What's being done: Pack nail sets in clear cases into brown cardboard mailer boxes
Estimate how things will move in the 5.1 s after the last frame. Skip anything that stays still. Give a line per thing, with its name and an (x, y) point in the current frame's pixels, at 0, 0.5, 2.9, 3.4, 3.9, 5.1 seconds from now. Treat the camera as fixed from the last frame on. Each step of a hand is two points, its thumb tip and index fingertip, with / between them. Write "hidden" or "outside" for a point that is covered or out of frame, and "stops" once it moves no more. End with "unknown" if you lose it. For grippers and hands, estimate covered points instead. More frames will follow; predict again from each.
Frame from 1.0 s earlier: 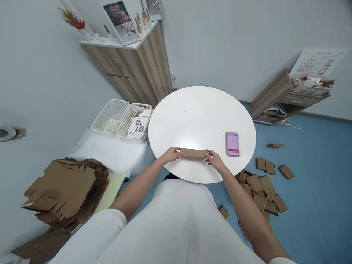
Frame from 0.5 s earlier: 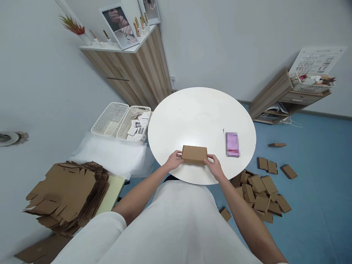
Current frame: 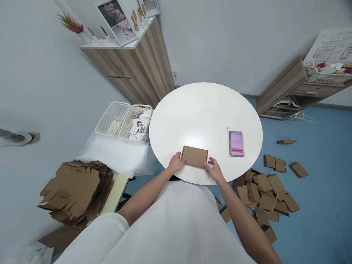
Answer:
left hand: (186, 159)/(180, 153) (186, 160)/(182, 152) (258, 204)/(256, 194) (207, 174)/(206, 167) (172, 167)/(170, 162) (128, 133)/(129, 130)
right hand: (206, 163)/(209, 157) (202, 163)/(206, 155) (280, 226)/(283, 226) (237, 182)/(239, 177) (192, 163)/(192, 160) (137, 136)/(138, 134)

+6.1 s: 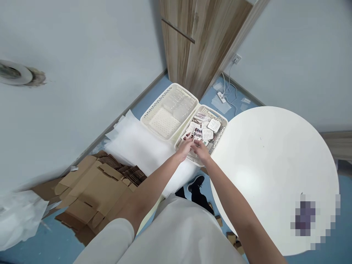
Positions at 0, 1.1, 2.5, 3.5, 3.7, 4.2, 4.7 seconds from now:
white card of reddish press-on nails: (189, 138) (264, 216) (281, 239) (277, 233) (268, 227) (247, 203) (225, 169)
left hand: (193, 144)/(195, 139) (256, 215)/(250, 209) (272, 246)/(288, 229) (270, 242)/(273, 221) (265, 236)/(263, 218) (240, 209)/(245, 193) (221, 175)/(222, 164)
right hand: (191, 145)/(192, 141) (280, 226)/(270, 207) (284, 251)/(281, 250) (276, 246)/(285, 227) (267, 239)/(274, 221) (249, 215)/(255, 198) (227, 178)/(230, 167)

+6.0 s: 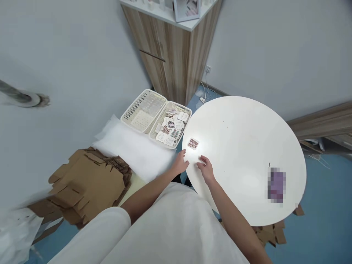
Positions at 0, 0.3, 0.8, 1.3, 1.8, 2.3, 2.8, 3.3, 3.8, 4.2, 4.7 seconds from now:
clear hinged plastic case: hidden hidden hidden hidden (153, 115) (148, 117) (158, 122) (231, 181) (255, 198) (255, 204) (250, 200)
left hand: (187, 162)/(186, 151) (184, 188)/(181, 178) (166, 176)/(163, 165) (147, 122)/(146, 117) (153, 120)/(151, 113) (149, 119)/(146, 115) (154, 123)/(155, 120) (224, 180)/(220, 166) (250, 202)/(242, 197) (250, 202)/(245, 194) (245, 213)/(241, 186)
right hand: (198, 163)/(201, 156) (201, 179)/(200, 175) (184, 166)/(184, 162) (156, 123)/(155, 119) (155, 117)/(155, 113) (152, 118)/(151, 115) (162, 124)/(165, 115) (238, 191)/(241, 183) (263, 210)/(264, 195) (264, 207)/(258, 191) (263, 207)/(256, 194)

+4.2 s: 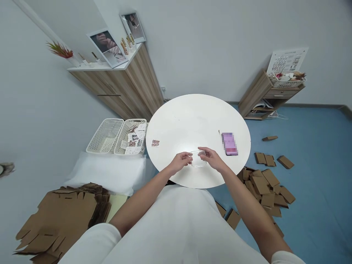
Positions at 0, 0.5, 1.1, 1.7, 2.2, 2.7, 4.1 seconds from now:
left hand: (192, 158)/(192, 156) (194, 169)/(190, 152) (192, 170)/(191, 151) (195, 171)/(193, 153) (193, 166)/(192, 157) (191, 170)/(190, 160) (185, 168)/(184, 160)
right hand: (201, 156)/(199, 149) (203, 157)/(201, 152) (199, 169)/(197, 154) (201, 169)/(200, 155) (202, 164)/(201, 154) (205, 151)/(200, 153) (201, 161)/(205, 156)

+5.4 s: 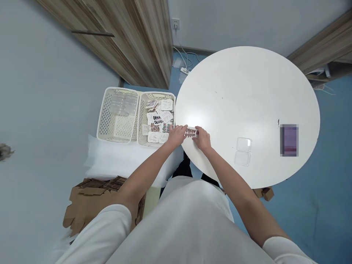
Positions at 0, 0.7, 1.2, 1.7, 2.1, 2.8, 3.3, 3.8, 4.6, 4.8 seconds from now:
white card of reddish press-on nails: (190, 133) (236, 157) (244, 159) (242, 158) (242, 157) (250, 161) (258, 165) (261, 164) (267, 167) (263, 167)
clear hinged plastic case: (242, 157) (242, 157) (242, 157) (242, 157) (242, 156) (252, 160) (260, 164) (262, 165) (268, 168) (263, 167)
left hand: (185, 136)/(188, 127) (228, 162)/(231, 149) (237, 165)/(240, 154) (234, 164)/(237, 151) (237, 164)/(234, 154) (245, 161)/(239, 150) (251, 167)/(245, 154) (253, 166)/(247, 153) (260, 172)/(249, 165) (255, 171)/(247, 166)
right hand: (194, 138)/(195, 128) (239, 163)/(240, 149) (247, 166)/(247, 154) (244, 164)/(244, 152) (245, 164)/(247, 150) (264, 161)/(258, 154) (273, 158)/(266, 149) (282, 167)/(270, 155) (278, 174)/(271, 163) (273, 173)/(268, 163)

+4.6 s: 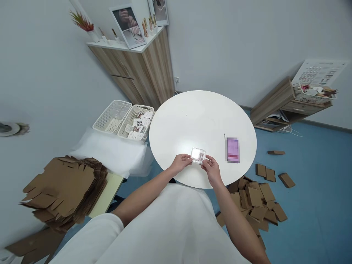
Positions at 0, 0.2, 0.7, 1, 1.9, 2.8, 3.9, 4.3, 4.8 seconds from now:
white card of reddish press-on nails: (199, 156) (197, 157) (184, 152) (166, 141) (157, 130) stops
clear hinged plastic case: (199, 156) (197, 156) (183, 151) (165, 140) (156, 130) stops
left hand: (193, 159)/(191, 158) (191, 160)/(190, 159) (178, 153)/(177, 148) (161, 145)/(163, 139) (157, 137)/(154, 131) (147, 154)/(147, 150) (118, 156)/(118, 152) (121, 155)/(120, 155) (114, 153)/(118, 154)
right hand: (204, 160)/(206, 156) (201, 161)/(204, 157) (188, 155)/(192, 152) (169, 143)/(174, 141) (159, 136)/(163, 132) (161, 149)/(163, 145) (123, 151)/(126, 148) (128, 156)/(125, 150) (113, 157)/(114, 153)

